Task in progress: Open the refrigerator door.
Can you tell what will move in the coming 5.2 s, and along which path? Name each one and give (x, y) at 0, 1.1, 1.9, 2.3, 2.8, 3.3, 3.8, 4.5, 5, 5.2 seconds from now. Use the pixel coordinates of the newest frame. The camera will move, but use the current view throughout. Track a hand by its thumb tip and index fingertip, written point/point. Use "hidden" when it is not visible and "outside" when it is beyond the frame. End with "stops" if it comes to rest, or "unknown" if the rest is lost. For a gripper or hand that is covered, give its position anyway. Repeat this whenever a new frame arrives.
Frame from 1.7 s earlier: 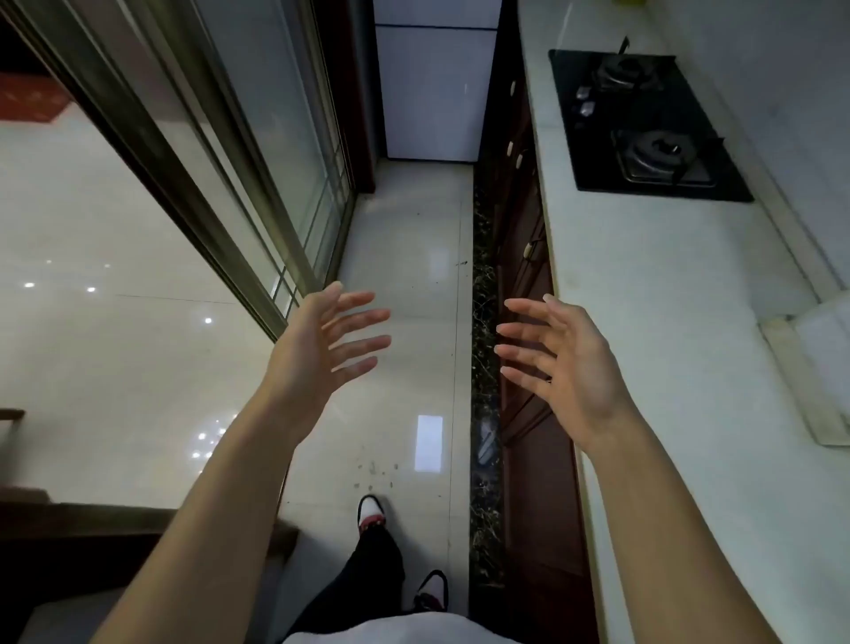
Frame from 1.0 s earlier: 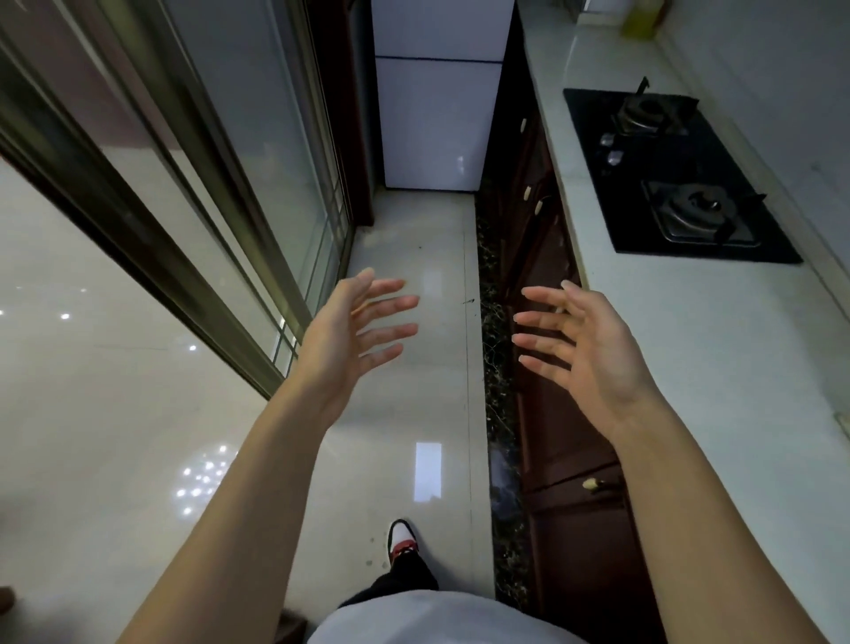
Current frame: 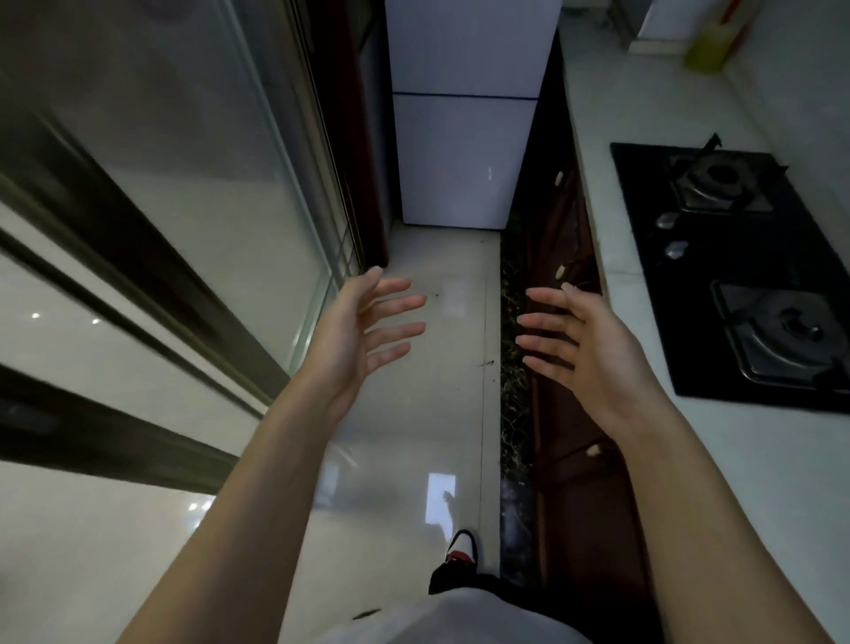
left hand: (377, 275)/(409, 288) (366, 97)/(389, 122) (395, 33)/(411, 50) outside/(432, 20) outside outside outside outside outside outside
right hand: (563, 289)/(530, 295) (482, 109)/(463, 123) (476, 34)/(461, 47) (501, 7)/(486, 19) outside outside outside outside outside outside

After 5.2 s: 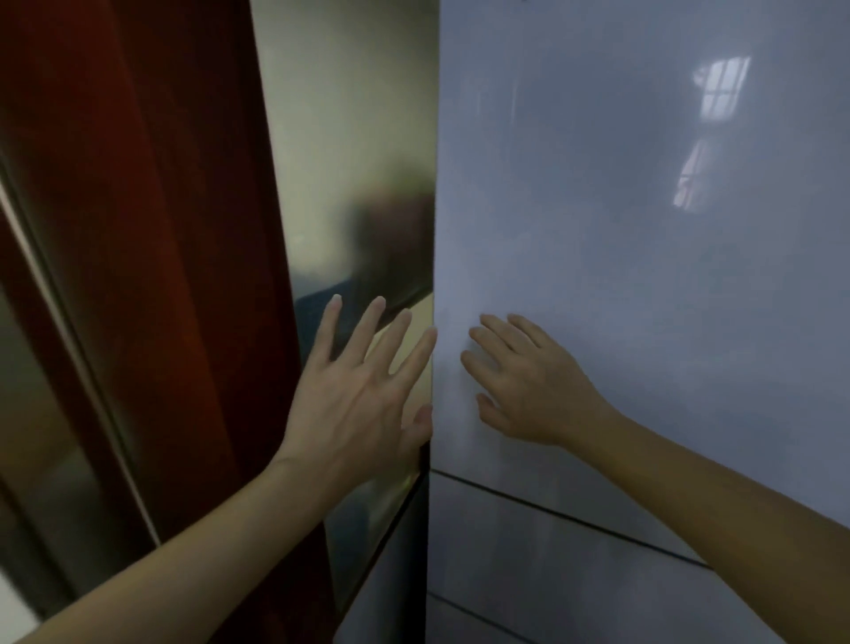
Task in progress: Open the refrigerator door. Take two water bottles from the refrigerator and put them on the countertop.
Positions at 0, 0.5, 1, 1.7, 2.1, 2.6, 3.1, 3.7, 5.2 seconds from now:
white upper refrigerator door: (644, 252) (605, 236) (589, 243) (589, 248) (602, 273) (760, 310) outside hidden outside
left hand: (430, 405)/(419, 334) (383, 426)/(373, 343) (381, 436)/(360, 349) (380, 424)/(353, 340) (317, 453)/(316, 370) (260, 546)/(276, 431) outside/(332, 588) unknown
right hand: (486, 395)/(479, 355) (444, 360)/(433, 324) (440, 371)/(443, 330) (424, 386)/(441, 351) (405, 431)/(420, 397) (387, 569)/(434, 491) outside unknown

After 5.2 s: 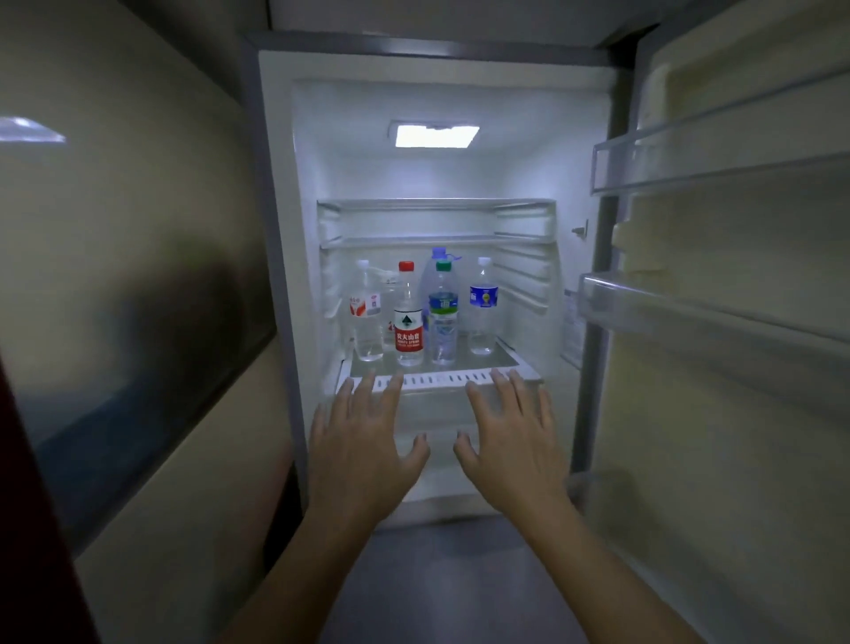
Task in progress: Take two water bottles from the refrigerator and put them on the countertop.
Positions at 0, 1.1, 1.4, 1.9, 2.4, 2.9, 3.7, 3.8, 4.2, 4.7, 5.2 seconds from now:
red-capped water bottle: (408, 316) (408, 316) (409, 316) (410, 320) (409, 332) (420, 370) (428, 443) (441, 456) (531, 524) outside hidden
green-capped water bottle: (444, 315) (444, 315) (443, 316) (449, 317) (460, 330) (475, 361) (512, 439) (526, 454) (655, 543) outside hidden
left hand: (425, 436)/(395, 370) (426, 296)/(385, 268) (425, 291)/(387, 264) (426, 294)/(398, 279) (434, 298)/(406, 285) (450, 335)/(421, 316) (467, 392)/(429, 368) (486, 407)/(440, 372) (604, 478)/(540, 434) outside unknown
right hand: (459, 434)/(474, 382) (436, 307)/(458, 282) (425, 298)/(453, 274) (426, 301)/(450, 284) (437, 303)/(463, 288) (448, 335)/(471, 316) (472, 400)/(505, 373) (483, 414)/(518, 387) (598, 482)/(655, 467) unknown

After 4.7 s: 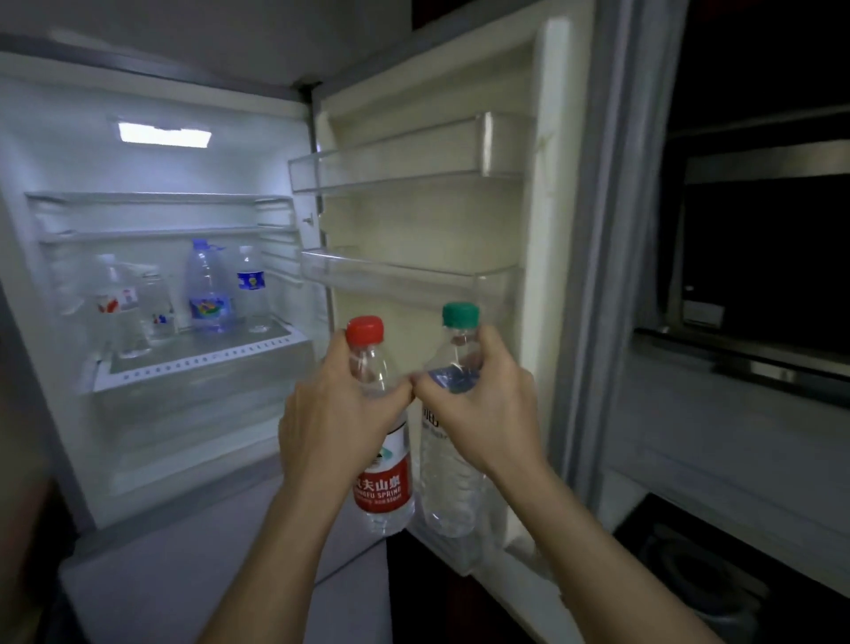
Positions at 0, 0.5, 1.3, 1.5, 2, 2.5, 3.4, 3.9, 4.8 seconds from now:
red-capped water bottle: (377, 428) (730, 583) hidden hidden hidden hidden hidden hidden hidden
green-capped water bottle: (454, 421) outside hidden hidden hidden hidden hidden hidden hidden
left hand: (420, 376)/(376, 350) (784, 514)/(676, 458) unknown
right hand: (418, 380)/(453, 364) (769, 509)/(817, 495) unknown

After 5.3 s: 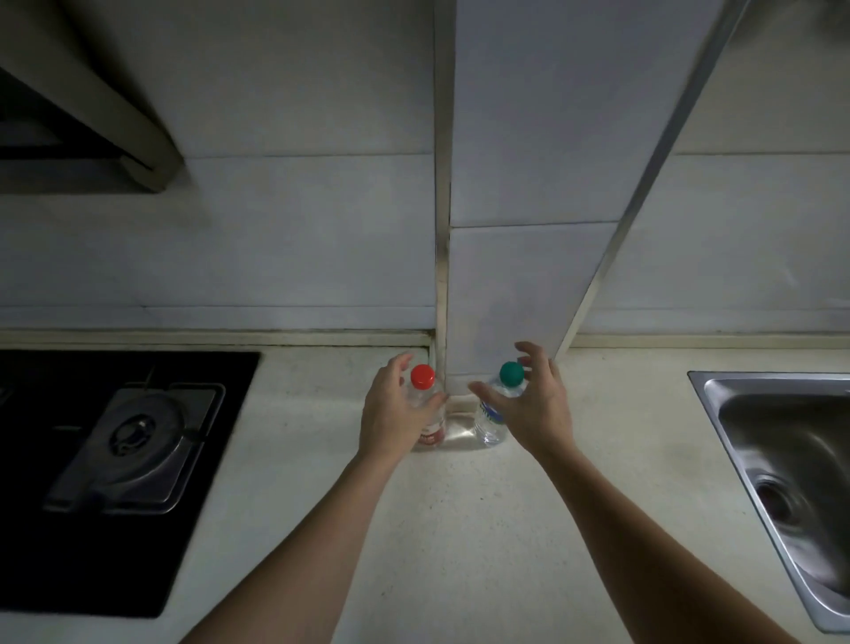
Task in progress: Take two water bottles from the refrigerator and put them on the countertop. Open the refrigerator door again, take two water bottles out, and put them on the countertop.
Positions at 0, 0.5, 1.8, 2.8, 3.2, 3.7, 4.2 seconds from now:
red-capped water bottle: (426, 409) (393, 427) (393, 427) hidden hidden hidden hidden
green-capped water bottle: (498, 405) (495, 448) hidden hidden hidden hidden hidden
left hand: (449, 393)/(413, 355) (354, 178)/(343, 144) unknown
right hand: (470, 386)/(515, 344) (538, 167)/(516, 164) outside unknown

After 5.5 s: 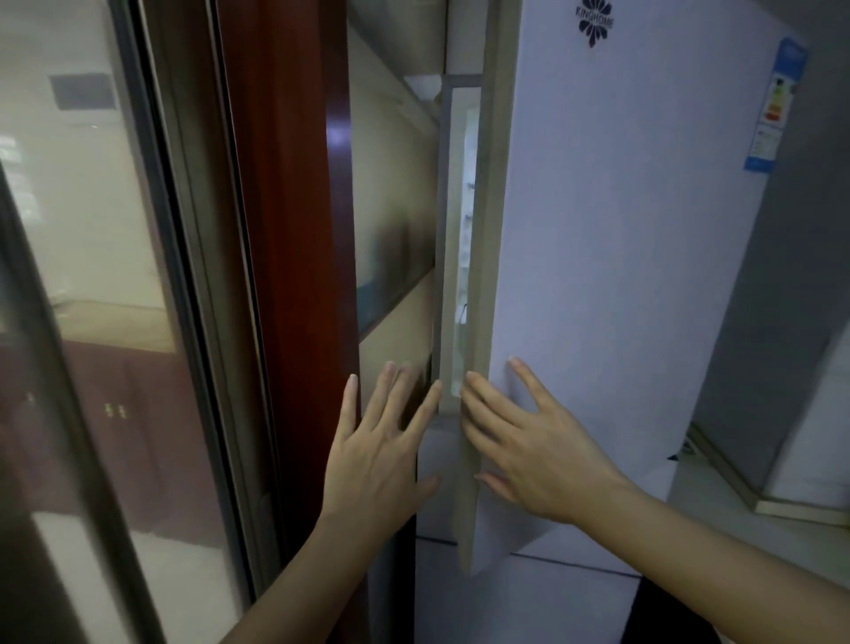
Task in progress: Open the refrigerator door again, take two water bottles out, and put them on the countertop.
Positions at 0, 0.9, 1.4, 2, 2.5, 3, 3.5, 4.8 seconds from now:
white upper refrigerator door: (618, 259) (818, 315) (837, 296) stops
white-capped bottle with red and white label: hidden (488, 266) (488, 266) (488, 266) (488, 266) (486, 266) (490, 268) (506, 297)
white-capped bottle with blue label: hidden (585, 273) (585, 273) (585, 273) (585, 273) (582, 273) (582, 276) (574, 291)
left hand: (442, 482)/(430, 384) (497, 438)/(475, 377) (515, 368)/(503, 327) (522, 306)/(505, 283) (517, 263)/(483, 248) (514, 246)/(481, 239) (506, 251)/(490, 245) (535, 274)/(513, 261)
right hand: (481, 467)/(474, 402) (532, 496)/(535, 449) (526, 385)/(539, 354) (547, 317)/(565, 293) (549, 284)/(569, 265) (564, 262)/(600, 241) (563, 255)/(584, 247) (556, 268)/(579, 260)

